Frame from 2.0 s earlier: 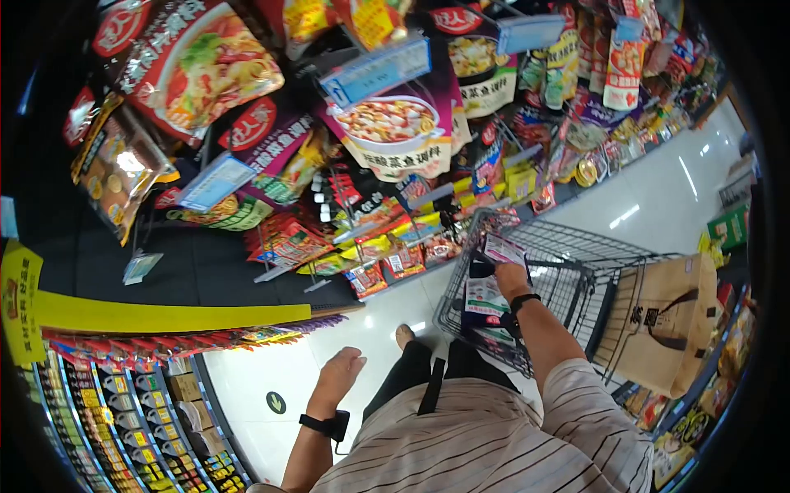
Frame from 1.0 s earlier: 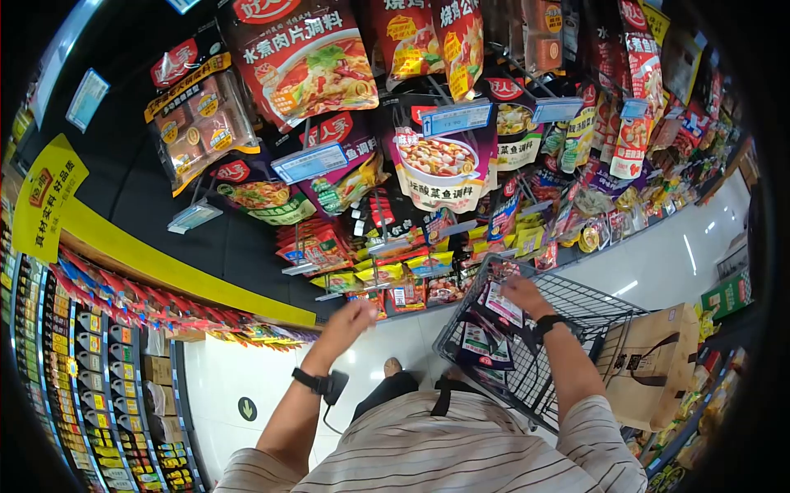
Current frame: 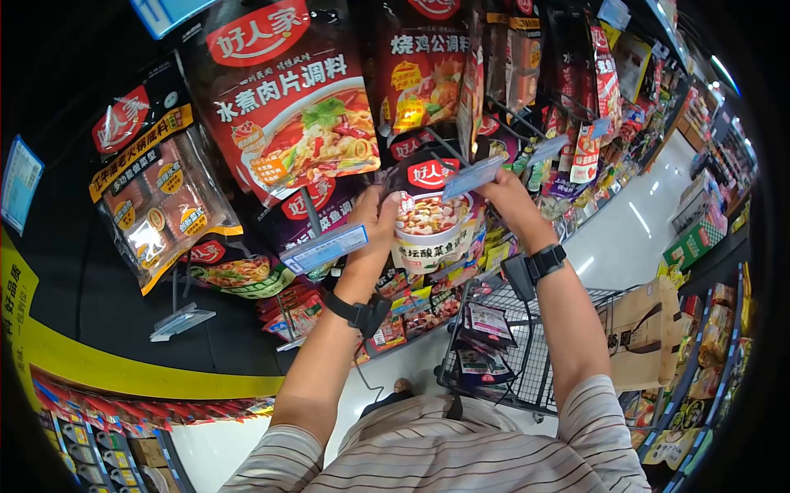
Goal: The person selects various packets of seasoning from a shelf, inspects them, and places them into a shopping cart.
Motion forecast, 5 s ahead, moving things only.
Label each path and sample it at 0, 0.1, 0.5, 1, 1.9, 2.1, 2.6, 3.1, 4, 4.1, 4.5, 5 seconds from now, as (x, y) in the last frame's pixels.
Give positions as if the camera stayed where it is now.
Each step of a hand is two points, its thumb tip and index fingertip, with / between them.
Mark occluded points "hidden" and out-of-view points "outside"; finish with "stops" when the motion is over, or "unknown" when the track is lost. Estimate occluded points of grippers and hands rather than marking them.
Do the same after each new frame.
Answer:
bunch of purple pickled fish seasoning packets: (431, 212) (432, 214) (428, 214) (434, 216) (434, 212) (433, 212) (436, 211) (447, 235) (467, 256) (475, 270) (508, 301) (548, 362)
left hand: (396, 195)/(390, 194) (388, 194)/(378, 187) (359, 170)/(355, 157) (374, 183)/(352, 165) (397, 197)/(386, 181) (409, 197)/(402, 184) (415, 191)/(407, 181) (426, 206)/(419, 208) (470, 236)/(455, 230) (477, 250)/(465, 241) (515, 304)/(505, 295) (553, 348)/(559, 340)
right hand: (471, 183)/(463, 170) (473, 182)/(463, 171) (471, 176)/(460, 167) (470, 175)/(457, 166) (469, 170)/(460, 168) (471, 170)/(466, 155) (463, 169)/(455, 154) (481, 180)/(468, 176) (515, 212)/(497, 203) (525, 226)/(506, 216) (567, 292)/(573, 251) (583, 352)/(585, 326)

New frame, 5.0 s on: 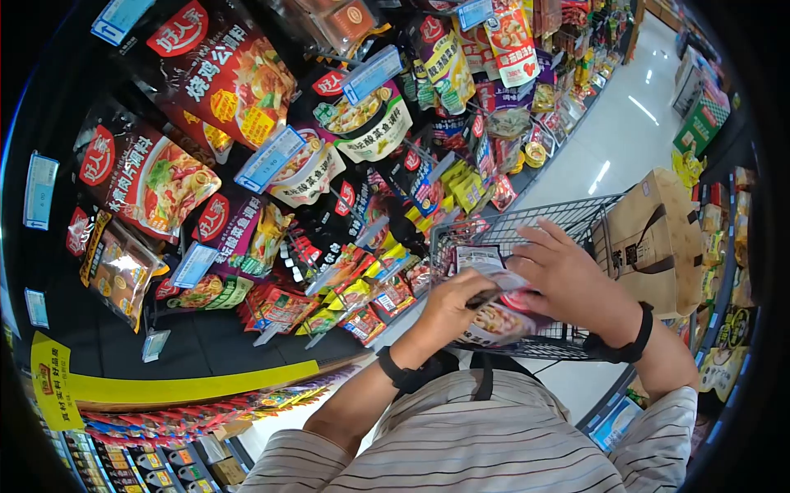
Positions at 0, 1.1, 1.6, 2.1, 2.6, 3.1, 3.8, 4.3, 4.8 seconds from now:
bunch of purple pickled fish seasoning packets: (496, 314) (541, 304) (546, 303) (555, 294) (545, 286) (538, 316) (535, 314) hidden hidden
left hand: (489, 299)/(495, 288) (272, 161)/(248, 161) (272, 145)/(250, 157) (262, 178)/(257, 170) (329, 234)/(314, 221) (372, 292)/(367, 286) (327, 312)/(320, 301) (96, 347)/(91, 331) (89, 279)/(90, 291)
right hand: (526, 301)/(517, 267) (574, 288)/(576, 283) (579, 289)/(582, 286) (586, 281)/(589, 280) (567, 290)/(563, 285) (536, 327)/(527, 315) (544, 353)/(540, 332) (432, 352)/(432, 332) (94, 307)/(102, 261)

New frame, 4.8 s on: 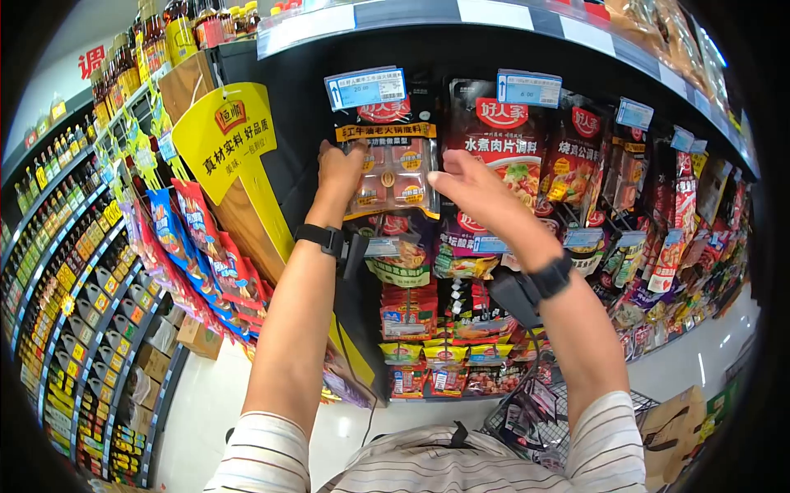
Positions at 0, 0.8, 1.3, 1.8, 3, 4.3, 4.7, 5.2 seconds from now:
first bunch of black and yellow hot pot base packets: (386, 158) (387, 156) (387, 157) (389, 161) (391, 203) (457, 340) (494, 352) (528, 370)
left hand: (364, 141)/(328, 145) (362, 132)/(363, 144) (364, 127)/(361, 139) (355, 122)/(369, 143) (341, 162)/(365, 165) (440, 353)/(429, 305) (477, 369)/(475, 311) (408, 123)/(391, 104)
right hand: (433, 175)/(447, 159) (408, 154)/(427, 161) (412, 149)/(419, 158) (419, 144)/(421, 154) (441, 172)/(438, 167) (534, 286)/(522, 272) (545, 310)/(554, 303) (573, 344)/(577, 337)

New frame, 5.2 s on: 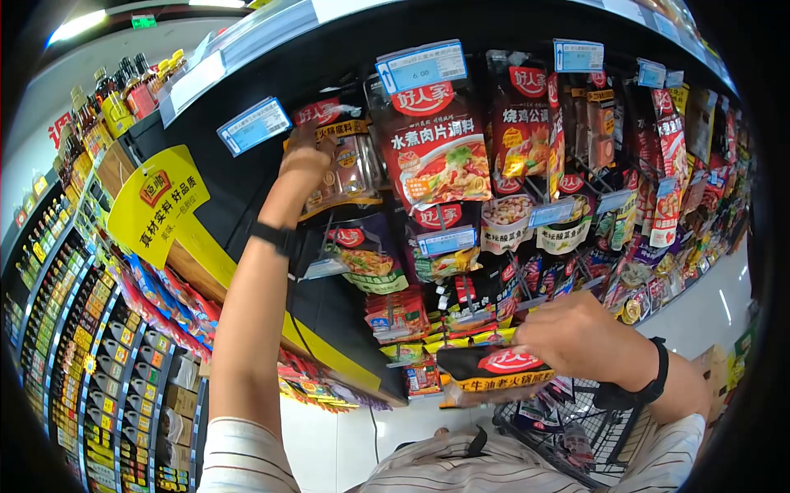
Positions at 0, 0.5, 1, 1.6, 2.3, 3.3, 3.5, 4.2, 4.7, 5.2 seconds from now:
first bunch of black and yellow hot pot base packets: (497, 376) (500, 397) (491, 396) (485, 402) (484, 395) (482, 400) (480, 405) (485, 411) (482, 414) (485, 419)
second bunch of black and yellow hot pot base packets: (336, 158) (336, 158) (336, 158) (335, 156) (335, 155) (332, 163) (334, 163) (330, 167) (327, 171) (321, 184)
left hand: (331, 135)/(314, 120) (344, 113)/(319, 88) (322, 119)/(315, 91) (305, 120)/(290, 100) (304, 119)/(288, 108) (290, 121)/(294, 121) (311, 140)/(310, 141) (319, 162)/(315, 149) (307, 162)/(308, 152) (299, 169)/(303, 164)
right hand: (535, 352)/(537, 345) (546, 375)/(542, 369) (534, 375)/(532, 369) (529, 382)/(523, 374) (525, 377)/(525, 372) (514, 378)/(516, 375) (512, 382)/(513, 378) (515, 389)/(518, 385) stops

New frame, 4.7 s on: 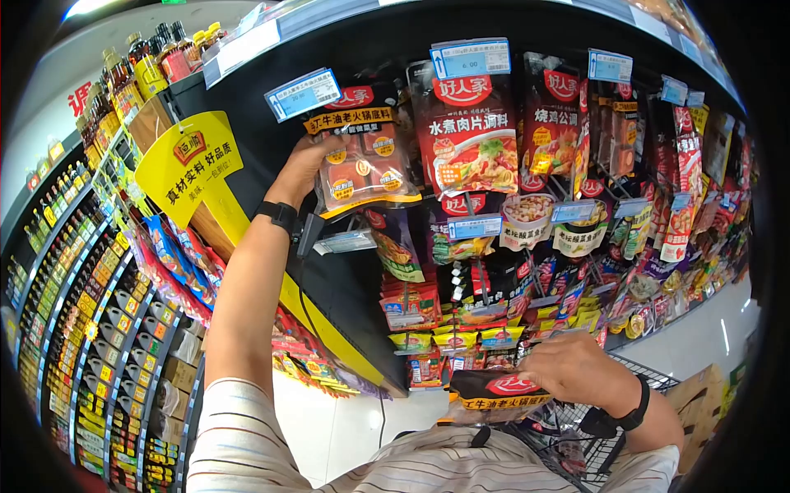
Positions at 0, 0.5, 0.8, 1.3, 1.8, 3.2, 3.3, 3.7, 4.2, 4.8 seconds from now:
first bunch of black and yellow hot pot base packets: (499, 397) (506, 405) (513, 412) (517, 415) (528, 416) (641, 389) (633, 390) (621, 393) (610, 395) (588, 412)
second bunch of black and yellow hot pot base packets: (362, 150) (357, 161) (352, 171) (338, 217) (389, 250) (656, 361) (645, 365) (631, 374) (626, 382) (595, 431)
left hand: (346, 138)/(346, 129) (341, 142)/(343, 139) (329, 148)/(334, 148) (301, 200)/(312, 186) (356, 265)/(364, 240) (555, 343)/(559, 311) (528, 348)/(530, 321) (478, 381)/(475, 366) (482, 404)/(482, 395) (480, 407)/(476, 399)
right hand: (528, 378)/(533, 373) (531, 379)/(536, 376) (536, 383)/(539, 379) (541, 383)/(546, 380) (552, 389)/(554, 385) (645, 378)/(647, 376) (638, 381)/(640, 379) (628, 388)/(629, 387) (611, 407)/(610, 405) (570, 449)/(571, 450)

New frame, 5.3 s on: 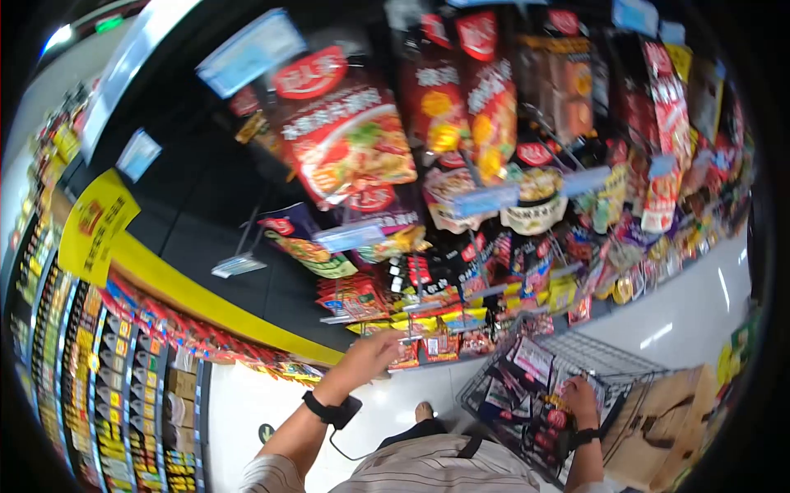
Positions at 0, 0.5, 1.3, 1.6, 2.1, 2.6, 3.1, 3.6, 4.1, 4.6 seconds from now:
red boiled pork seasoning packet: (339, 123) (339, 123) (342, 111) (346, 112) (344, 124) (337, 147) (327, 181) (351, 225) (478, 348) (522, 396)
left hand: (400, 351)/(399, 337) (263, 215)/(259, 190) (302, 115)/(308, 115) (288, 114)/(304, 111) (273, 119)/(287, 113) (255, 129)/(275, 121) (234, 154)/(258, 145) (255, 202)/(282, 186) (442, 319)/(461, 306) (517, 367)/(526, 361)
right hand: (568, 384)/(567, 386) (485, 321)/(480, 312) (342, 120)/(386, 103) (341, 118)/(395, 107) (357, 96)/(382, 103) (351, 100)/(369, 112) (340, 123)/(335, 135) (401, 203)/(388, 190) (554, 320)/(550, 304) (555, 391)/(559, 376)

